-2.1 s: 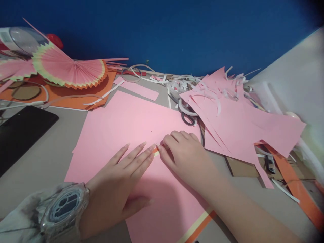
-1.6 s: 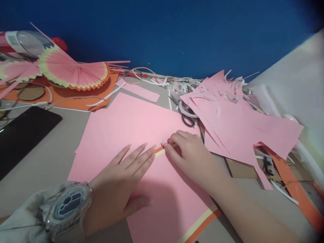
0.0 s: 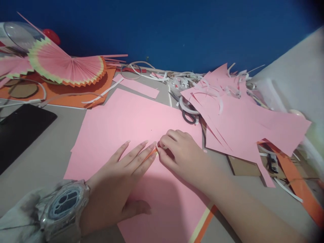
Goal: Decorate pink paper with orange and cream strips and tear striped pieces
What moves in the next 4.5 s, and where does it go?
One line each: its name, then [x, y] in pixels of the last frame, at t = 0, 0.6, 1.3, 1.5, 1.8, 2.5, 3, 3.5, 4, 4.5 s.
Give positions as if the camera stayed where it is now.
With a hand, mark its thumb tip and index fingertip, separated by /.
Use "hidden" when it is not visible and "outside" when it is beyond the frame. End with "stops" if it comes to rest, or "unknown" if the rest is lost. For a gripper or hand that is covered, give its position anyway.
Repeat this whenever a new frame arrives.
pink sheet with orange and cream striped edges: [162, 201] [163, 202] [163, 202] [163, 201] [164, 201] [163, 198] [167, 197] [181, 186] [178, 193] [168, 195]
left hand: [150, 200]/[157, 154] [149, 195]/[158, 155] [150, 196]/[159, 154] [148, 194]/[158, 155] [150, 194]/[158, 156] [152, 191]/[155, 149] [151, 173]/[138, 181] [146, 173]/[132, 182] [149, 173]/[133, 180] [149, 174]/[134, 181]
right hand: [162, 147]/[165, 153] [167, 143]/[168, 148] [165, 142]/[166, 148] [165, 142]/[166, 148] [173, 133]/[170, 124] [165, 138]/[168, 139] [153, 169]/[156, 171] [180, 136]/[190, 146] [117, 99]/[120, 101] [98, 91]/[100, 94]

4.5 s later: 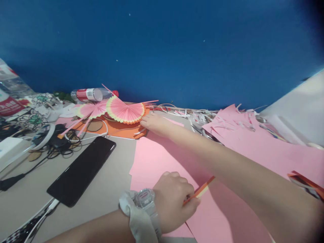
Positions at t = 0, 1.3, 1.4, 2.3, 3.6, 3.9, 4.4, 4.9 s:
pink sheet with orange and cream striped edges: [225, 219] [224, 223] [230, 223] [225, 217] [233, 217] [234, 217] [228, 214] [220, 204]
cream paper strip scrap: [177, 113] [177, 113] [177, 113] [171, 110] [171, 77] [167, 95] hidden hidden
left hand: [199, 199]/[187, 204] [199, 197]/[188, 203] [199, 197]/[189, 203] [199, 195]/[189, 202] [199, 197]/[189, 202] [201, 197]/[190, 202] [196, 187]/[197, 196] [190, 171]/[183, 179]
right hand: [145, 126]/[144, 127] [142, 129]/[139, 123] [147, 125]/[147, 123] [163, 106]/[164, 101] [189, 63]/[188, 64] [181, 92]/[181, 90] [229, 135]/[221, 132] [232, 159]/[231, 167]

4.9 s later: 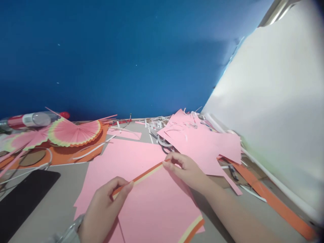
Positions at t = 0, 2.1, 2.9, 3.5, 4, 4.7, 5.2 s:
pink sheet with orange and cream striped edges: [156, 208] [148, 198] [145, 206] [148, 203] [143, 164] [141, 165] [136, 164]
left hand: [132, 183]/[129, 193] [126, 175]/[133, 165] [124, 175]/[123, 184] [122, 172]/[124, 162] [123, 172]/[108, 154] [119, 169]/[119, 154] [115, 165]/[115, 155]
right hand: [165, 161]/[167, 168] [200, 109]/[202, 108] [153, 168]/[158, 175] [156, 170]/[159, 174] [163, 154]/[161, 158] [161, 152]/[158, 150] [156, 158]/[154, 149]

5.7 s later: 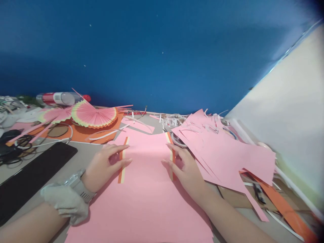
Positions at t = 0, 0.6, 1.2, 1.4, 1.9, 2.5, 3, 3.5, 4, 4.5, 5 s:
pink sheet with orange and cream striped edges: [147, 159] [144, 168] [155, 182] [157, 211] [171, 193] [165, 188] [164, 191] stops
left hand: [131, 159]/[129, 147] [122, 154]/[121, 156] [134, 160]/[134, 143] [143, 180]/[145, 154] [160, 156]/[157, 148] [160, 158]/[153, 163] [159, 159]/[152, 165] [157, 156]/[153, 164] [157, 156]/[152, 164] [155, 153]/[152, 163] [155, 153]/[151, 163]
right hand: [166, 160]/[167, 145] [168, 162]/[167, 159] [190, 147]/[169, 154] [179, 166]/[158, 166] [168, 165]/[162, 158] [170, 154]/[171, 164] [169, 156]/[168, 164] [170, 155]/[170, 165] [173, 153]/[176, 166] [171, 153]/[170, 161] [171, 154]/[171, 162]

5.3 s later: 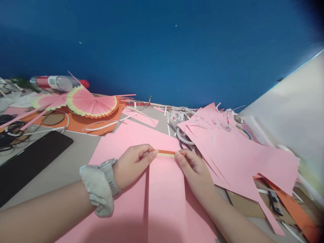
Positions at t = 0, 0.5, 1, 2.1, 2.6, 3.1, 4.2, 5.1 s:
pink sheet with orange and cream striped edges: [167, 196] [165, 197] [162, 193] [164, 196] [161, 186] [169, 163] [164, 155] [158, 143]
left hand: [158, 151]/[153, 162] [158, 150]/[152, 160] [154, 145]/[149, 155] [154, 146]/[148, 157] [146, 139]/[144, 149] [160, 154]/[149, 163] [155, 149]/[144, 159] [148, 141]/[144, 151]
right hand: [176, 153]/[175, 162] [181, 150]/[184, 163] [176, 151]/[177, 159] [175, 154]/[181, 167] [168, 162]/[168, 167] [174, 154]/[168, 149] [173, 155]/[179, 169] [168, 158]/[172, 168]

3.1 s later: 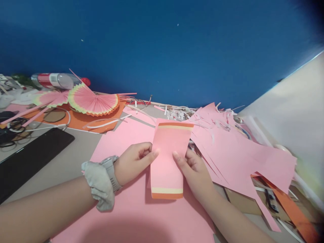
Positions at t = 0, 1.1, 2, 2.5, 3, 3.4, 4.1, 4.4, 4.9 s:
pink sheet with orange and cream striped edges: [169, 160] [165, 153] [159, 141] [157, 139] [164, 135] [167, 131] [174, 126] [169, 127] [169, 126]
left hand: [160, 152]/[150, 160] [156, 146]/[145, 156] [149, 138]/[145, 148] [150, 138]/[146, 148] [161, 148]/[158, 155] [166, 157]/[163, 169] [164, 156]/[159, 165] [163, 153]/[158, 161] [163, 153]/[156, 160]
right hand: [175, 151]/[169, 147] [174, 152]/[179, 167] [168, 156]/[173, 165] [168, 156]/[172, 163] [171, 153]/[173, 158] [174, 153]/[176, 158] [177, 151]/[177, 156] [180, 149]/[180, 159] [181, 147]/[180, 157]

